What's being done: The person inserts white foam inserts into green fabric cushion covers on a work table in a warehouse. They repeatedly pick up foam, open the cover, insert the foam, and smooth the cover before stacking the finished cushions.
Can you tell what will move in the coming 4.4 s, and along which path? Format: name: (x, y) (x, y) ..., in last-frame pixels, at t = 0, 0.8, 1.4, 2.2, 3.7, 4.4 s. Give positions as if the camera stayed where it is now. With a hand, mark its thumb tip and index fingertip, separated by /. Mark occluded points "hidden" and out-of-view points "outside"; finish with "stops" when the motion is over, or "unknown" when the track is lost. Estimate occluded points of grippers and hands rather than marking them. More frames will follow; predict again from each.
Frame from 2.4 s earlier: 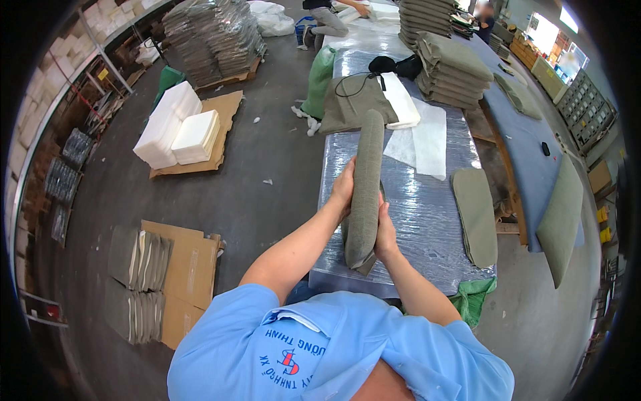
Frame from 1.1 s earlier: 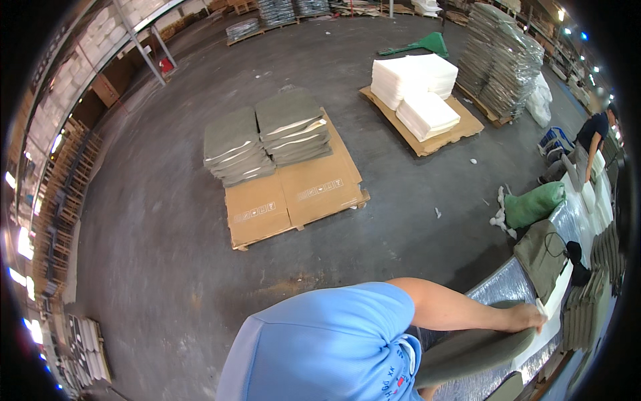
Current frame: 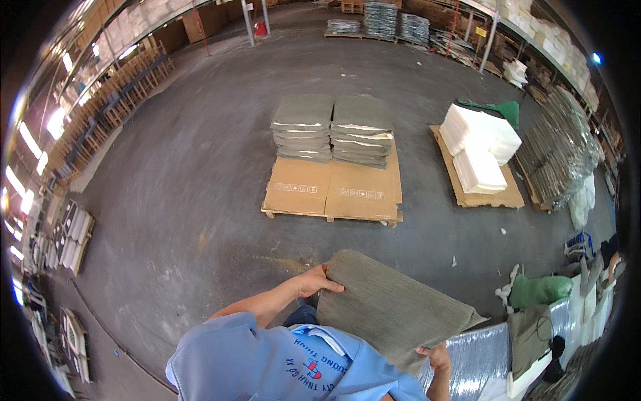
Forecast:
green fabric cushion: (391, 306) (324, 192) (308, 98) (304, 108) stops
left hand: (344, 290)/(347, 267) (265, 220)/(265, 218) (219, 208)/(218, 213) (231, 213)/(231, 221) (224, 172)/(223, 176) (337, 187)/(338, 189)
right hand: (413, 351)/(426, 328) (342, 197)/(350, 196) (326, 101)/(328, 103) (310, 116)/(310, 120) (308, 228)/(312, 234) (384, 297)/(380, 299)

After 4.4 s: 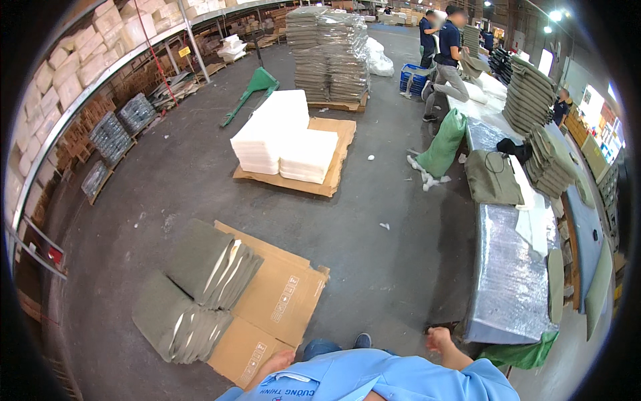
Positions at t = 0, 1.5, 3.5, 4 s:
white foam insert: (258, 131) (258, 131) (351, 148) (398, 224)
left hand: (298, 351)/(297, 346) (273, 133)/(271, 144) (326, 125)/(335, 124) (414, 152)/(424, 165)
right hand: (427, 329)/(426, 331) (370, 132)/(372, 137) (359, 214)/(372, 227) (391, 258)/(406, 266)

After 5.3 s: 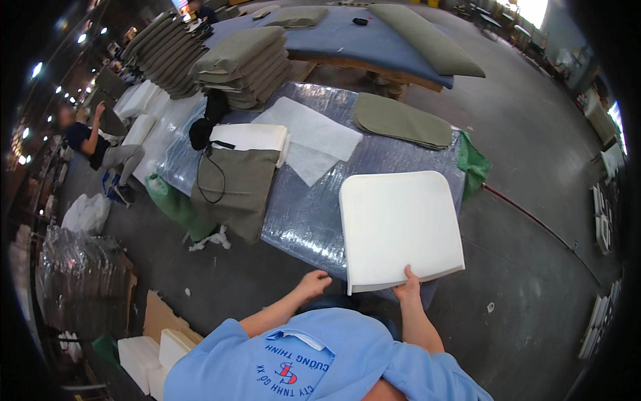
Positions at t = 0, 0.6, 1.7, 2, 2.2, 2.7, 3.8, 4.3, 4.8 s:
white foam insert: (401, 229) (394, 225) (381, 222) (381, 222) (381, 222) (381, 222) hidden hidden hidden
left hand: (333, 276)/(329, 272) (351, 270)/(345, 268) (322, 305)/(319, 308) (318, 385)/(323, 387) (322, 383)/(324, 383) (203, 363)/(207, 361) (123, 301)/(126, 301) (94, 259)/(97, 259) (78, 229)/(80, 229)
right hand: (405, 263)/(401, 262) (409, 272)/(408, 273) (390, 224)/(394, 205) (388, 221)/(393, 201) (387, 222)/(392, 203) (300, 259)/(305, 245) (139, 237)/(141, 238) (121, 218)/(121, 219) (103, 214)/(104, 216)

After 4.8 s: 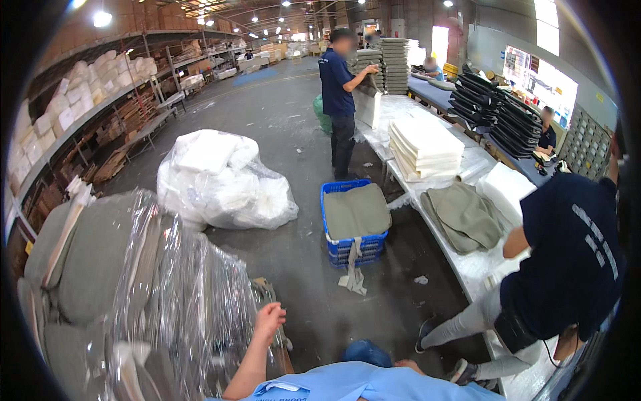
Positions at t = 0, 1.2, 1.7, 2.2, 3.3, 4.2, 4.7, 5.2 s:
thin square white batting sheets: (208, 150) (208, 150) (208, 150) (208, 150) (204, 142) (197, 135) (196, 136) (200, 141)
large clear plastic bag of batting: (225, 185) (225, 185) (225, 185) (225, 185) (225, 185) (225, 185) (212, 166) (215, 156)
left hand: (278, 308)/(280, 305) (220, 190)/(222, 193) (201, 186)/(203, 190) (193, 184)/(194, 189) (192, 153)/(189, 149) (180, 139)/(178, 137) (177, 141)/(175, 138) (182, 143)/(180, 141)
right hand: (389, 361)/(390, 366) (300, 227)/(301, 229) (271, 165)/(273, 168) (249, 181)/(251, 187) (192, 146)/(193, 149) (185, 180)/(187, 184) (215, 176)/(219, 178) (232, 172)/(233, 175)

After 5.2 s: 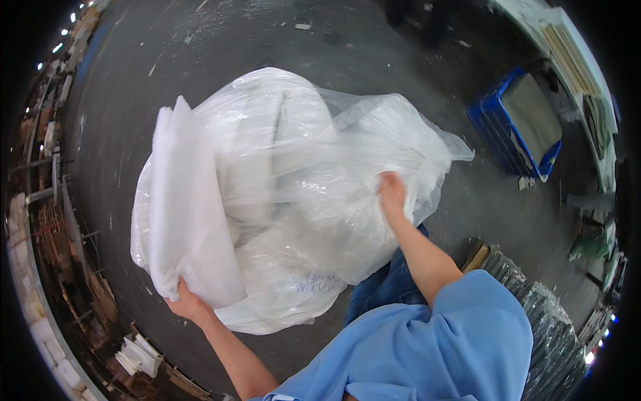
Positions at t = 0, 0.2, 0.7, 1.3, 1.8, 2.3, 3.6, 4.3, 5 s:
thin square white batting sheets: (188, 206) (201, 197) (231, 163) (225, 149) (222, 134) (231, 127) (209, 164) (238, 247) (288, 236)
thick bundle of white batting sheets: hidden hidden (329, 200) (329, 200) (329, 200) (321, 185) (460, 189) (553, 187) (540, 292)
large clear plastic bag of batting: (301, 195) (314, 194) (314, 194) (286, 194) (281, 208) (284, 199) (301, 202) (334, 159) (334, 159)
left hand: (183, 278)/(169, 276) (192, 259)/(179, 256) (274, 229)/(229, 207) (230, 216)/(211, 202) (218, 178)/(198, 154) (223, 171)/(204, 148) (250, 211)/(230, 186) (278, 269)/(266, 249) (319, 292)/(307, 256)
right hand: (379, 180)/(378, 180) (368, 181)/(373, 176) (265, 191)/(253, 192) (316, 199)/(316, 186) (326, 123)/(336, 109) (296, 138)/(304, 124) (527, 210)/(526, 196) (590, 269)/(592, 255) (565, 322)/(566, 317)

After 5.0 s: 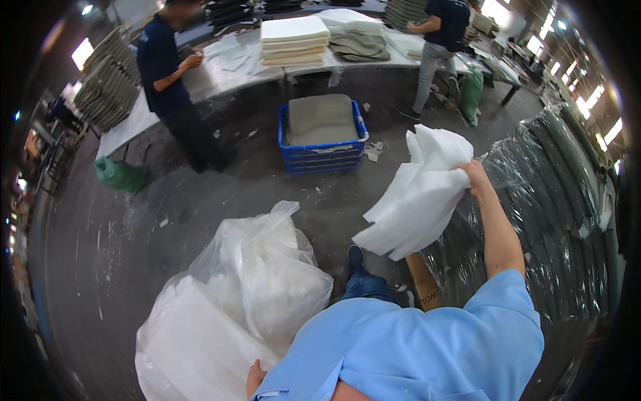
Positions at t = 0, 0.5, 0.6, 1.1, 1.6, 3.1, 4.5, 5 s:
thin square white batting sheets: (205, 341) (202, 305) (202, 305) hidden hidden hidden hidden hidden
thick bundle of white batting sheets: (421, 192) (426, 154) (418, 138) (422, 104) (452, 109) (523, 125) (538, 107) (523, 64)
left hand: (278, 368)/(255, 355) (315, 217)/(309, 222) (334, 178)/(340, 188) (365, 101)/(366, 108) (456, 104)/(460, 105) (532, 99)/(534, 108) (501, 89)/(498, 91) (498, 84)/(497, 86)
right hand: (454, 166)/(452, 163) (481, 149)/(475, 138) (483, 137)/(475, 125) (458, 125)/(456, 120) (461, 119)/(463, 119) (536, 122)/(540, 123) (549, 98)/(552, 99) (529, 54)/(531, 53)

